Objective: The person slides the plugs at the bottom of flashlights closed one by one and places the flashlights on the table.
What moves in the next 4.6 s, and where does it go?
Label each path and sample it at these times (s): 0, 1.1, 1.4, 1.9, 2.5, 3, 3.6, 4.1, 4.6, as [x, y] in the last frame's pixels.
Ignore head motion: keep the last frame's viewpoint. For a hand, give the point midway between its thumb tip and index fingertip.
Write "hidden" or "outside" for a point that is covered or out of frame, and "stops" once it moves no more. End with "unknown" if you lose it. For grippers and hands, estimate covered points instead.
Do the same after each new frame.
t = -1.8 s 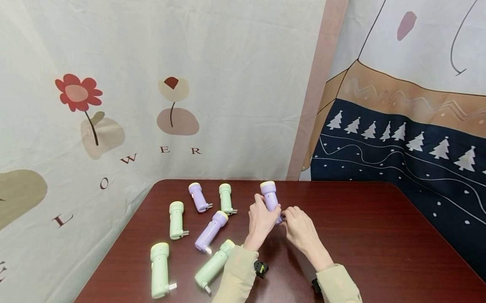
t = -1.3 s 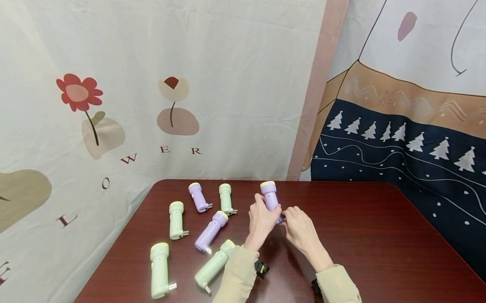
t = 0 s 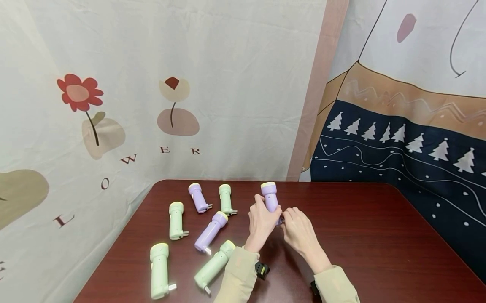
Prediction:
purple flashlight: [272, 203] [272, 204] [273, 204] [273, 205] [281, 210] [315, 225] [339, 231] stops
left hand: [266, 205] [266, 206] [266, 205] [267, 206] [276, 212] [312, 226] [338, 231] [338, 233] [316, 227]
right hand: [277, 221] [278, 222] [278, 222] [276, 223] [283, 228] [341, 217] [356, 222] [352, 221] [339, 220]

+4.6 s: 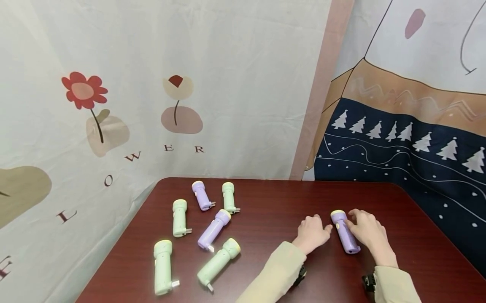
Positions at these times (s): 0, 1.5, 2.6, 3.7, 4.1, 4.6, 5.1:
light green flashlight: [219, 262] [219, 262] [220, 261] [243, 244] [252, 237] [262, 228] [268, 222]
left hand: [319, 226] [219, 255] [216, 262] [239, 245] [248, 236] [258, 225] [262, 219]
right hand: [343, 219] [338, 228] [338, 228] [338, 226] [333, 223] [320, 220] [301, 223]

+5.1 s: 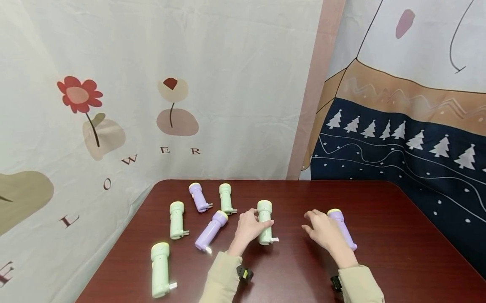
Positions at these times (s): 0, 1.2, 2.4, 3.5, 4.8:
left hand: [259, 219] [261, 209] stops
right hand: [297, 222] [269, 231] stops

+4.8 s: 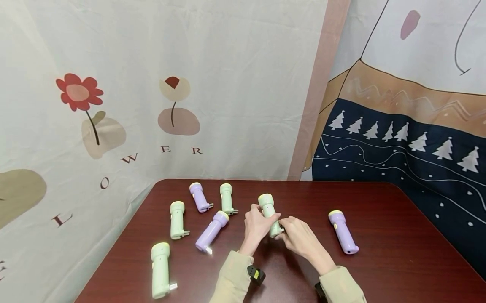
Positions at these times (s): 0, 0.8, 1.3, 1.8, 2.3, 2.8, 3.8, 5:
light green flashlight: [270, 215] [271, 217] [271, 217] [274, 220] [278, 225] [308, 232] [325, 232] [325, 232]
left hand: [264, 213] [265, 213] [265, 214] [267, 216] [273, 222] [300, 225] [319, 226] [234, 215]
right hand: [272, 233] [272, 235] [271, 236] [280, 233] [334, 224] [337, 228] stops

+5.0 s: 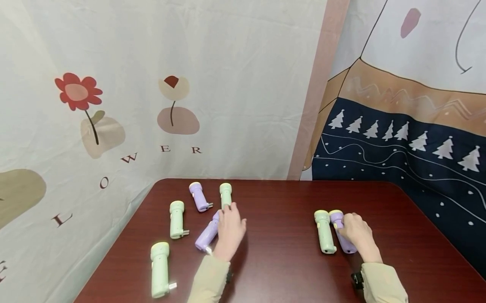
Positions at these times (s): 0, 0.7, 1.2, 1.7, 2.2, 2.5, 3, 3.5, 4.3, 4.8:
purple flashlight: [211, 231] [211, 230] [212, 230] [213, 231] [218, 230] [225, 228] [238, 225] [247, 219] [261, 215] [266, 214]
left hand: [233, 215] [206, 229] [206, 232] [207, 232] [212, 232] [219, 231] [233, 227] [242, 220] [256, 214] [260, 213]
right hand: [336, 231] [336, 231] [336, 231] [336, 230] [336, 228] [336, 229] [337, 228] [327, 221] [289, 222] [272, 229]

